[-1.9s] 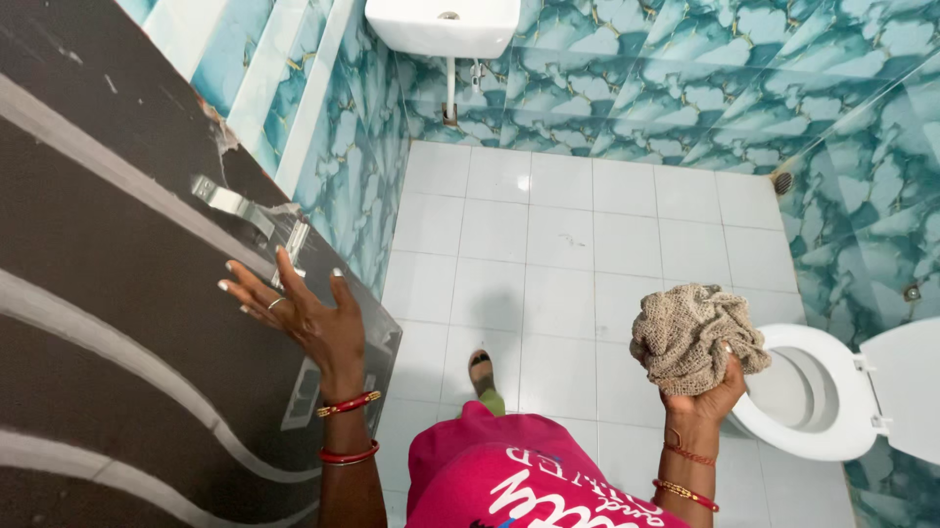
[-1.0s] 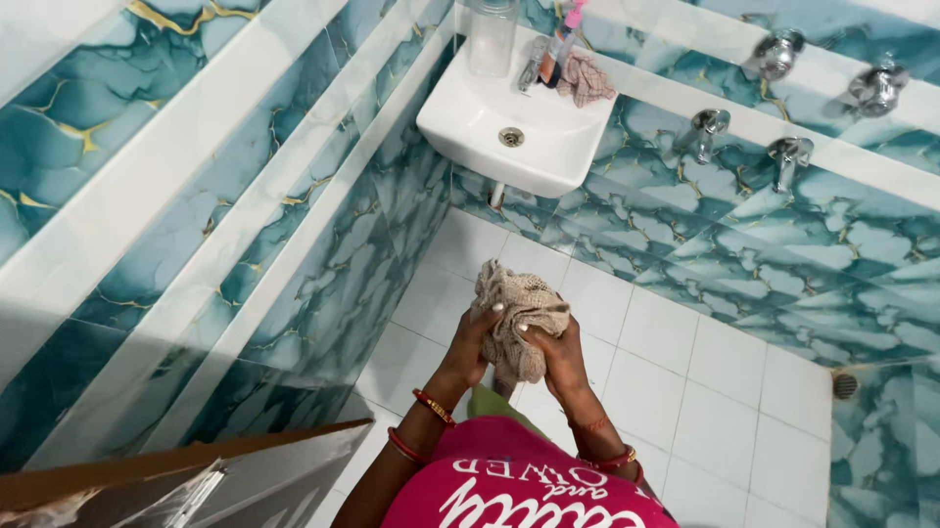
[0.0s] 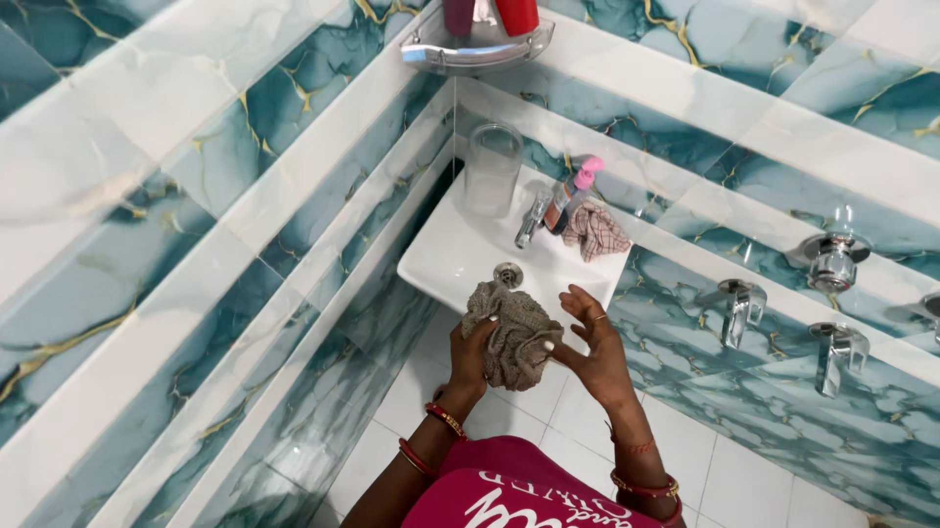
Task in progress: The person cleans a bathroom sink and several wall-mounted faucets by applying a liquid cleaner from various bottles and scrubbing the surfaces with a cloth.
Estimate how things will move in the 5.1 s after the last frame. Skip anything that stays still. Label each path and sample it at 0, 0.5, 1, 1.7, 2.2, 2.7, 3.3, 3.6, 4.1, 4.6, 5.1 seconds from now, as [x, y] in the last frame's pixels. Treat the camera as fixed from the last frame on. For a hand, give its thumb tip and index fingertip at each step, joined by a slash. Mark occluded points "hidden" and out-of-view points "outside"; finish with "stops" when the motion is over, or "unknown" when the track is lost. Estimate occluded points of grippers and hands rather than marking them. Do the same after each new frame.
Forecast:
beige knitted cloth: [514, 337] [492, 295] [502, 276] [515, 292] [544, 320] [552, 351] [595, 370] [610, 374] [604, 349] stops
purple bottle with flip cap: [460, 15] [460, 15] outside [559, 248] [589, 277] [617, 299] [695, 312] [689, 307] [777, 272] [791, 275] [777, 277]
left hand: [495, 318]/[502, 310] [467, 276]/[473, 270] [477, 262]/[477, 248] [495, 270]/[494, 240] [523, 268]/[520, 263] [552, 289]/[546, 288] [604, 316]/[595, 324] [607, 317]/[610, 323] [583, 285]/[596, 301] stops
right hand: [546, 347]/[568, 290] [565, 120]/[582, 74] [499, 21]/outside [557, 289]/[559, 255] [583, 315]/[579, 276] [610, 335]/[600, 300] [693, 325]/[701, 319] [684, 311]/[676, 306] [698, 296]/[746, 278] [704, 299]/[755, 281] [690, 300]/[730, 283]

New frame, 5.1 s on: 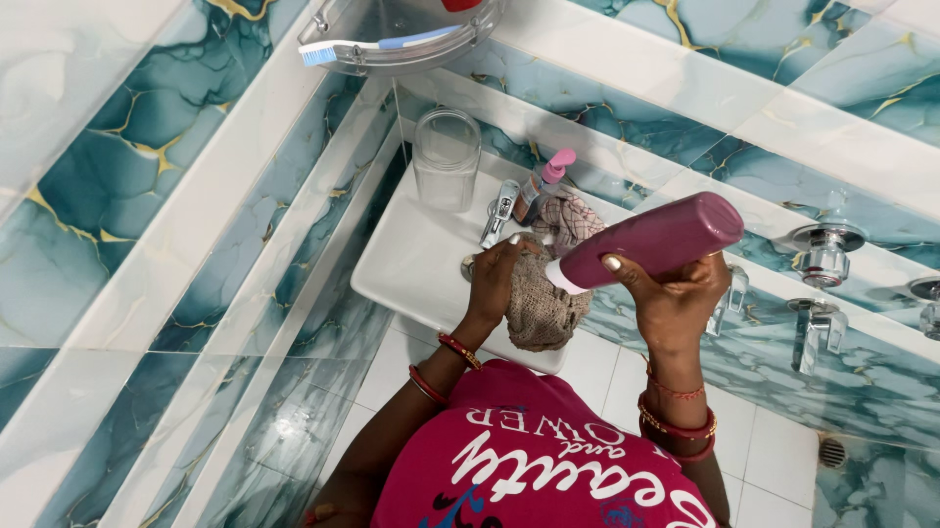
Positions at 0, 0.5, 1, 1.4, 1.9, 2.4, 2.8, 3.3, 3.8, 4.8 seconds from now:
beige knitted cloth: [542, 305] [540, 307] [540, 315] [539, 299] [537, 299] [537, 300] [535, 302] [537, 308] [530, 314] [448, 273]
purple bottle with flip cap: [648, 242] [651, 240] [605, 241] [646, 229] [636, 229] [638, 233] [644, 225] [595, 212] [577, 213] outside
left hand: [515, 241]/[537, 251] [514, 242]/[536, 251] [516, 239]/[538, 249] [509, 237]/[529, 247] [507, 237]/[529, 248] [506, 238]/[529, 248] [504, 240]/[527, 249] [501, 246]/[523, 244] [522, 262]/[538, 259] [423, 232]/[440, 227]
right hand: [607, 253]/[648, 230] [607, 256]/[642, 236] [568, 265]/[599, 234] [595, 253]/[614, 239] [593, 249]/[615, 234] [592, 253]/[618, 237] [603, 242]/[627, 224] [607, 204]/[595, 193] [542, 232]/[556, 209] outside

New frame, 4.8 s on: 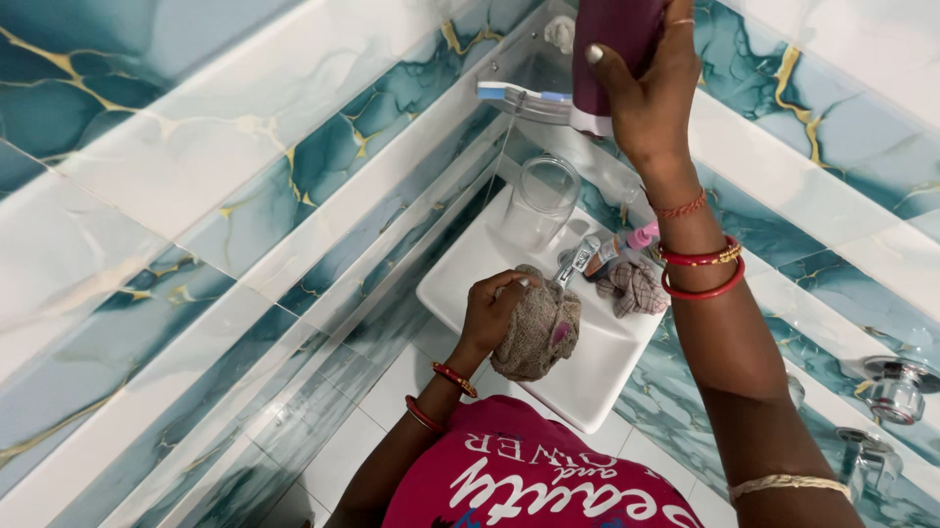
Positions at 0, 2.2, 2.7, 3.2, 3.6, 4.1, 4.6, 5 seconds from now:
beige knitted cloth: [535, 327] [484, 292] [484, 291] [484, 292] [494, 296] [547, 352] [553, 320] [566, 324]
purple bottle with flip cap: [614, 51] hidden hidden [520, 37] stops
left hand: [521, 283]/[537, 283] [468, 247]/[484, 250] [468, 246]/[484, 249] [465, 250]/[480, 250] [468, 251]/[482, 251] [522, 293]/[535, 291] [519, 283]/[532, 271] [530, 287]/[546, 284]

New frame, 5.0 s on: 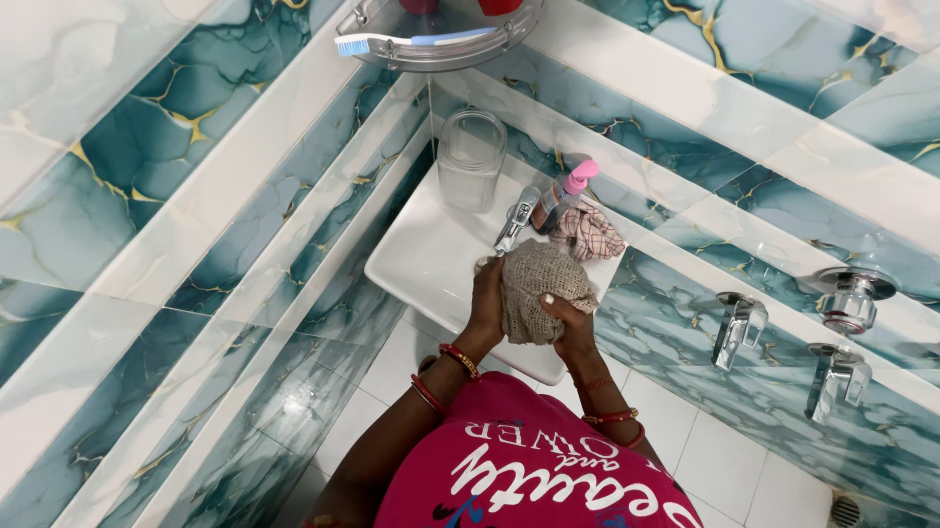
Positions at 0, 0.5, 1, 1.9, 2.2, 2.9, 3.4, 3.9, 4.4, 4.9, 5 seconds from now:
beige knitted cloth: [540, 290] [545, 285] [530, 204] [517, 263] [525, 267] [522, 226] [529, 247] [520, 252] [529, 222] [510, 261] [513, 265]
left hand: [497, 257]/[515, 252] [516, 252]/[523, 242] [522, 263]/[509, 234] [494, 259]/[502, 234] [512, 245]/[527, 235] [498, 255]/[506, 231] [497, 251]/[505, 227] [496, 252]/[506, 224] [503, 250]/[510, 232] [492, 258]/[503, 244] [490, 254]/[501, 241]
right hand: [551, 299]/[544, 282] [541, 293]/[538, 274] [524, 237]/[531, 189] [506, 280]/[525, 249] [504, 279]/[535, 216] [511, 243]/[529, 206] [524, 243]/[540, 217] [518, 256]/[535, 229] [528, 226]/[547, 191] [506, 276]/[525, 237] [508, 270]/[526, 235]

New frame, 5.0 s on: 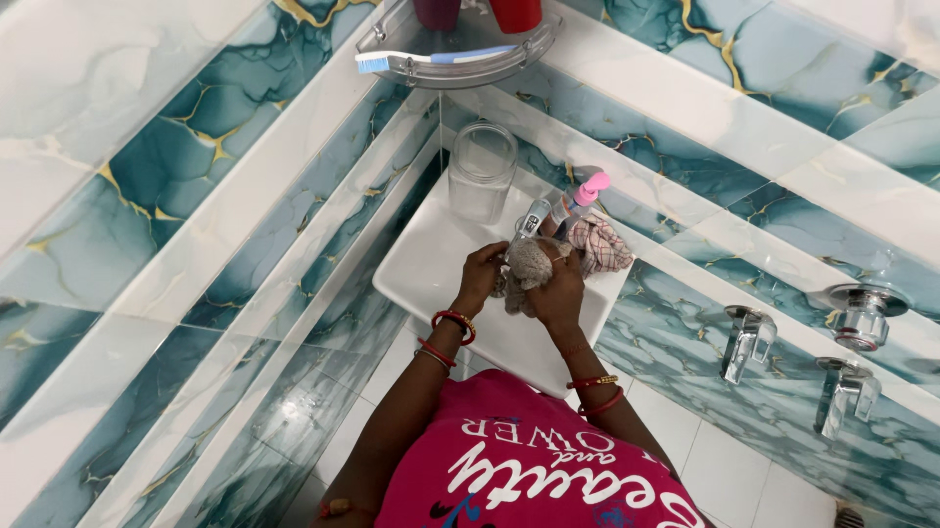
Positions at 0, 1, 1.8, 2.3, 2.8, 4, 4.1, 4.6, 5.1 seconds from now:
beige knitted cloth: [524, 270] [522, 310] [763, 355] [695, 366] [698, 320] [679, 344] [685, 344] [698, 325] [728, 367]
left hand: [500, 259]/[510, 246] [511, 280]/[527, 289] [634, 341]/[650, 333] [680, 327]/[684, 340] [664, 332]/[663, 348] [649, 336]/[657, 345] [651, 337]/[657, 341] [655, 331]/[655, 330] [653, 330]/[652, 330]
right hand: [519, 275]/[537, 241] [503, 313]/[547, 282] [745, 348]/[790, 346] [670, 377]/[710, 346] [698, 332]/[736, 312] [667, 343]/[702, 335] [671, 345]/[705, 339] [688, 337]/[719, 304] [719, 358]/[753, 351]

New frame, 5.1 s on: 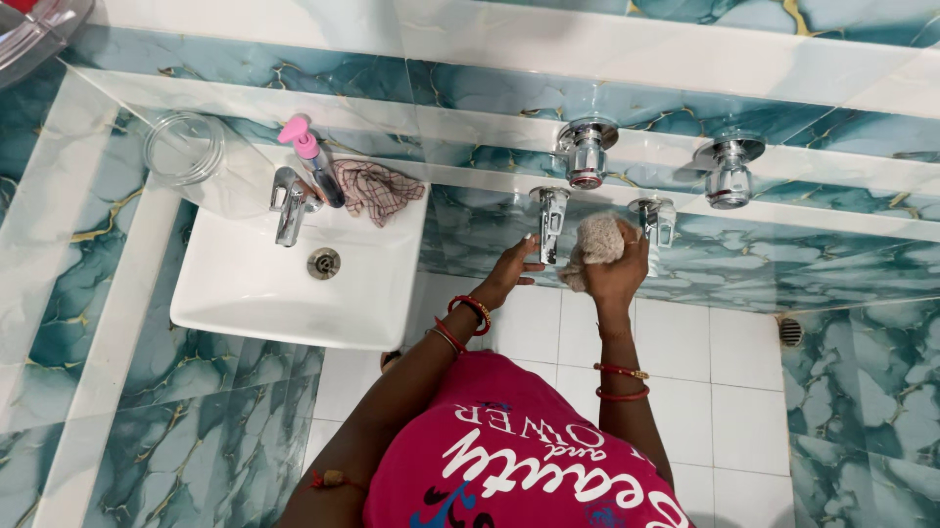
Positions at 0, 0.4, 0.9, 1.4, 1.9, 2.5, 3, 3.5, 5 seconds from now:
beige knitted cloth: [595, 245] [566, 240] [577, 231] [654, 205] [585, 195] [597, 211] [590, 151] [599, 198] [598, 221]
left hand: [529, 238]/[536, 237] [533, 239]/[540, 239] [533, 242]/[540, 243] [536, 181]/[551, 172] [548, 149]/[585, 149] [583, 178]/[601, 152] [560, 152]/[586, 155] [589, 161]/[597, 149] [565, 206]/[576, 222]
right hand: [585, 240]/[610, 221] [549, 249]/[573, 215] [572, 235]/[587, 213] [617, 211]/[669, 175] [563, 219]/[589, 171] [617, 188]/[600, 171] [590, 170]/[624, 124] [572, 208]/[612, 172] [575, 226]/[614, 198]

